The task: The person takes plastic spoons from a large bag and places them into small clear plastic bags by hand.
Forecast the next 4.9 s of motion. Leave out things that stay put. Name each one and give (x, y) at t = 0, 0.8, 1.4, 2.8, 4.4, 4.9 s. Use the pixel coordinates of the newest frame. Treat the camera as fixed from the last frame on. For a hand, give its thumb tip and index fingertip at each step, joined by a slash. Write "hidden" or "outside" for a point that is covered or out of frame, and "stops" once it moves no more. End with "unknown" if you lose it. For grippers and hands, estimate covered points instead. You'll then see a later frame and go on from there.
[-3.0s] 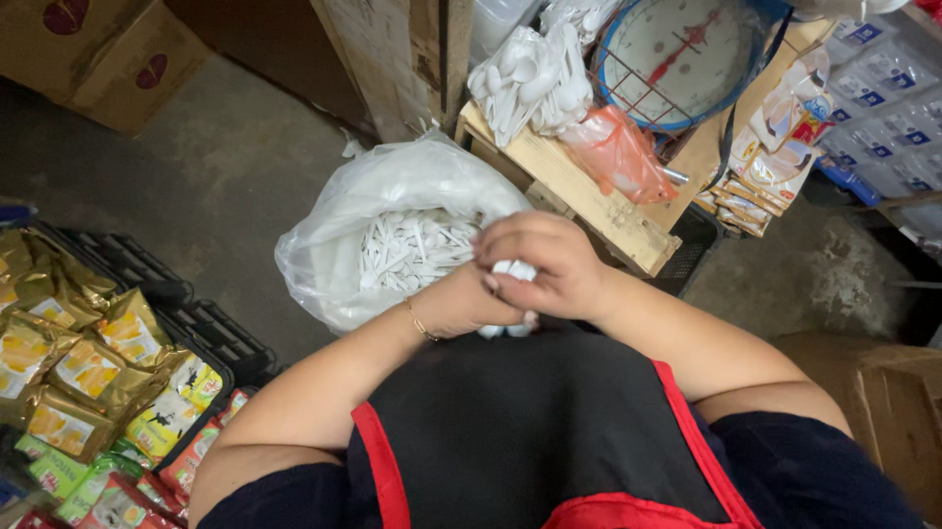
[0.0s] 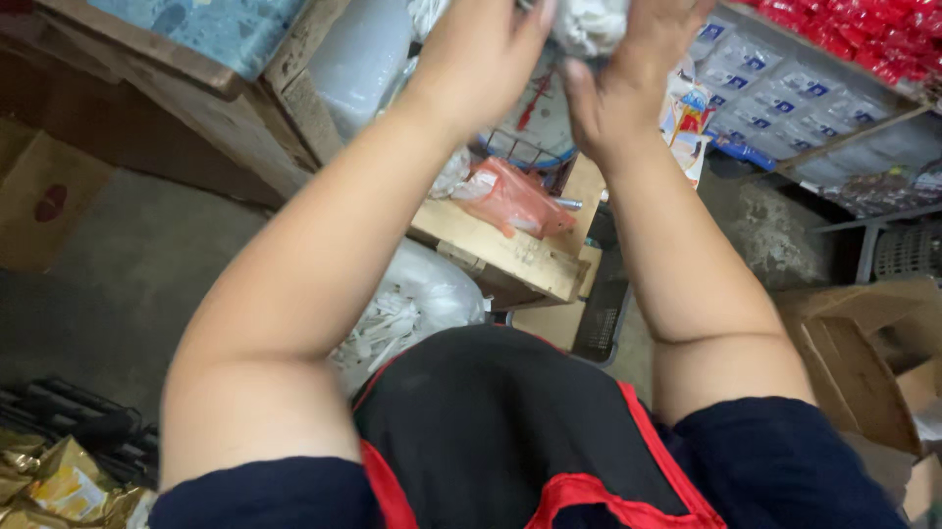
small clear bag of spoons: (592, 23) hidden hidden hidden (631, 15) (632, 9)
bunch of white plastic spoons: hidden hidden (345, 353) (390, 380) outside outside
left hand: (550, 1)/outside (349, 363)/(359, 321) (339, 376)/(345, 355) (429, 371)/(428, 340) outside outside
right hand: (567, 66)/outside (445, 376)/(430, 353) (442, 369)/(429, 346) (373, 340)/(349, 314) outside outside

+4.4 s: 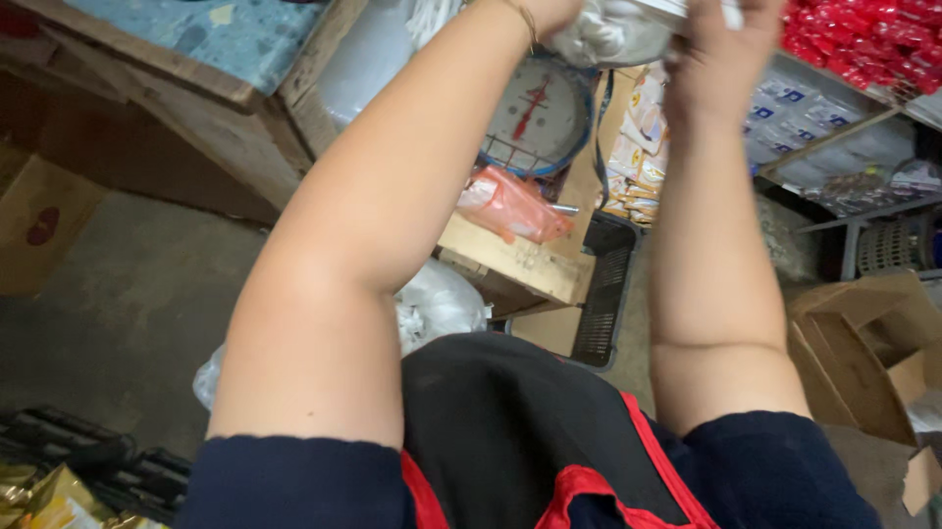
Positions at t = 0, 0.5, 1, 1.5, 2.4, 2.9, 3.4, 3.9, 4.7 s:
small clear bag of spoons: (606, 32) (610, 24) (590, 25) (585, 71) stops
bunch of white plastic spoons: hidden hidden hidden hidden (343, 347) (353, 372) (368, 318) (351, 323) (332, 355)
left hand: outside (588, 11)/(572, 9) (578, 14)/(564, 10) (355, 395)/(341, 341) (336, 371)/(331, 353) (361, 375)/(353, 353) (322, 352)/(315, 305) (308, 353)/(347, 324) (341, 336)/(344, 324)
right hand: outside outside (563, 27)/outside (524, 347)/(523, 314) (490, 354)/(483, 325) (372, 390)/(345, 324) (362, 343)/(352, 316) (354, 351)/(349, 322) (395, 375)/(370, 356)

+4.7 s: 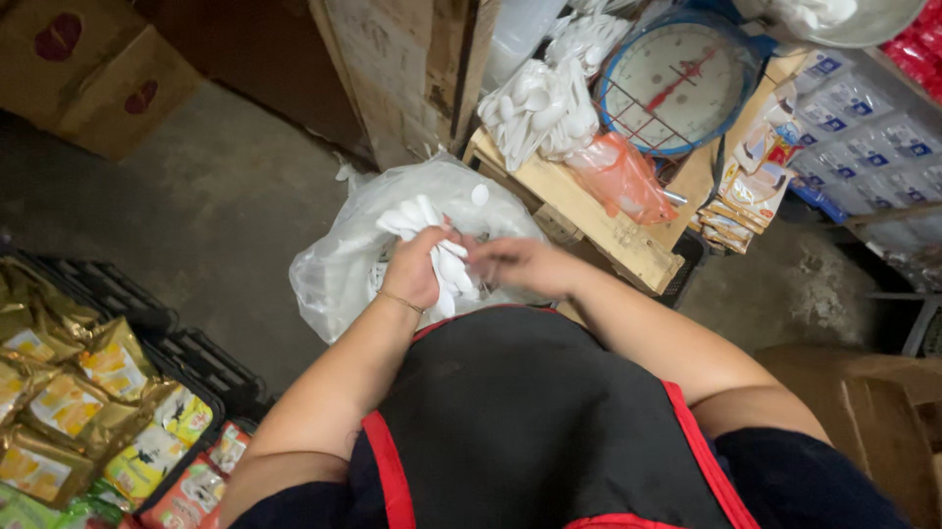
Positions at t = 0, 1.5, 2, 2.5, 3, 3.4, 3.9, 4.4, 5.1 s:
small clear bag of spoons: (814, 12) (814, 12) (814, 12) (814, 12) (814, 12) (814, 12) outside outside outside
bunch of white plastic spoons: (434, 247) (453, 250) (395, 214) (444, 239) (573, 188) (713, 164) outside outside outside
left hand: (448, 230)/(451, 220) (458, 293)/(463, 286) (413, 242)/(414, 233) (442, 283)/(457, 260) (540, 216)/(575, 108) (667, 179)/(753, 62) outside outside outside
right hand: (493, 277)/(472, 254) (456, 233)/(451, 221) (462, 193)/(462, 182) (425, 224)/(430, 201) (560, 229)/(592, 148) (691, 164)/(739, 133) outside outside outside

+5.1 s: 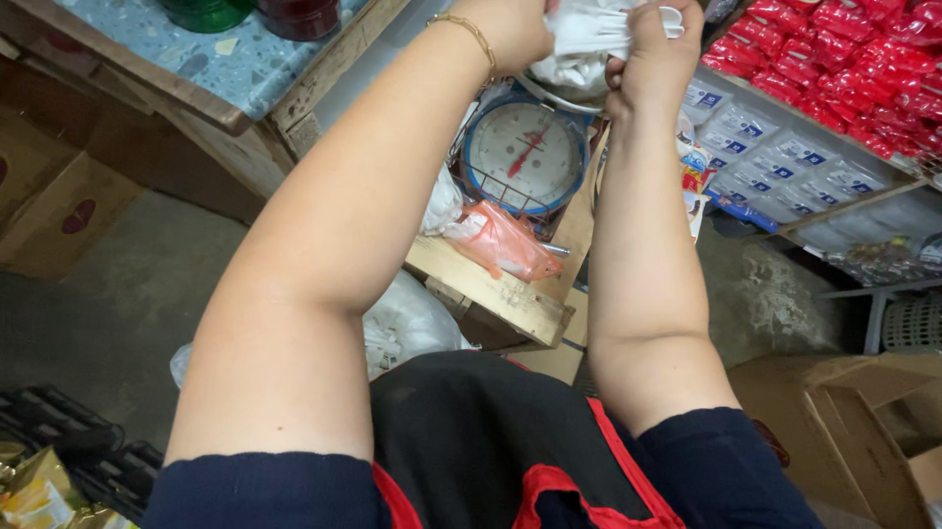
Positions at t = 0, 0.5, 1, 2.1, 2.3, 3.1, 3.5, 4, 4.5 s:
small clear bag of spoons: (577, 56) (541, 51) (522, 76) hidden hidden hidden hidden hidden (542, 86)
bunch of white plastic spoons: hidden hidden hidden (333, 342) (345, 345) (336, 383) (344, 428) (362, 423) (404, 371)
left hand: (536, 42)/(542, 29) (556, 41)/(557, 37) (509, 93)/(497, 62) (350, 368)/(309, 332) (351, 366)/(335, 348) (340, 388)/(336, 367) (370, 427)/(382, 405) (401, 442)/(411, 413) (418, 406)/(418, 344)
right hand: (646, 5)/(661, 8) (532, 60)/(552, 18) (533, 122)/(544, 74) (431, 404)/(415, 390) (428, 415)/(410, 401) (351, 373)/(341, 327) (327, 401)/(304, 364) (346, 419)/(334, 391) (406, 371)/(404, 363)

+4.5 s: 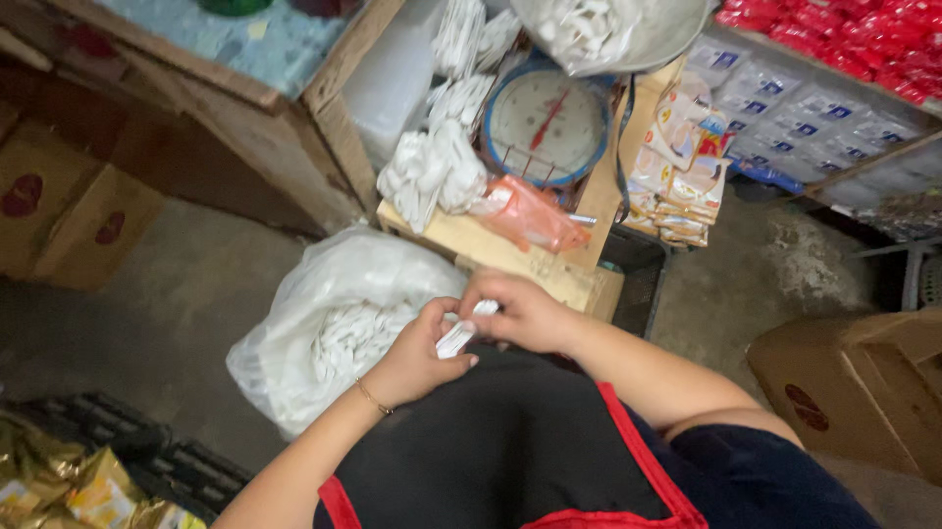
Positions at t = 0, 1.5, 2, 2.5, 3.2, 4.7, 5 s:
small clear bag of spoons: (586, 29) hidden hidden (433, 289) (412, 331) (404, 317) (405, 312)
left hand: (479, 363)/(471, 306) (517, 116)/(528, 81) (385, 337)/(411, 318) (364, 380)/(344, 269) (349, 318)/(370, 285) (355, 336)/(329, 276) (363, 328)/(336, 274)

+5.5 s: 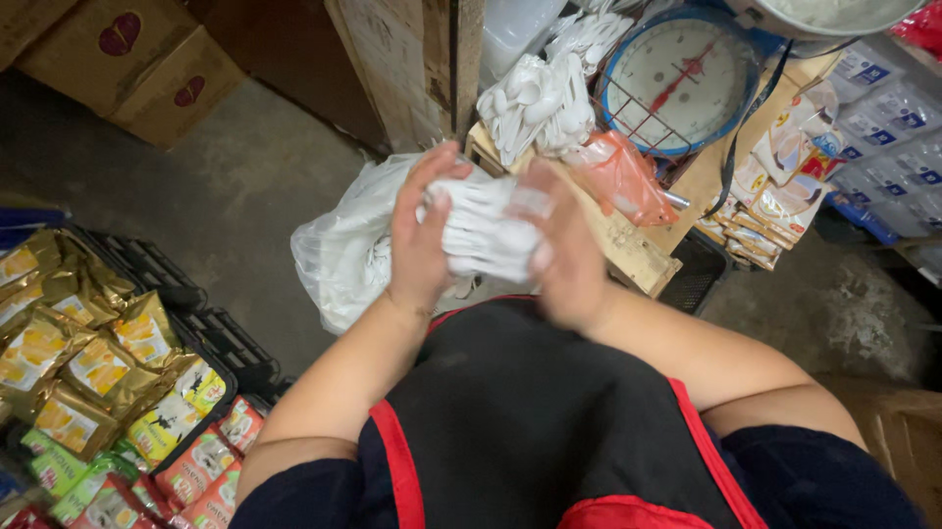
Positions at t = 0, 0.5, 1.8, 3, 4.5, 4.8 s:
small clear bag of spoons: (487, 228) (519, 237) (507, 216) (503, 311) (495, 220) (585, 145)
left hand: (453, 205)/(459, 172) (477, 248)/(468, 197) (442, 198)/(469, 139) (533, 310)/(533, 301) (493, 230)/(492, 220) (532, 191)/(536, 183)
right hand: (537, 251)/(517, 204) (536, 165)/(519, 137) (593, 228)/(589, 131) (514, 321)/(524, 294) (540, 226)/(545, 241) (550, 244)/(547, 276)

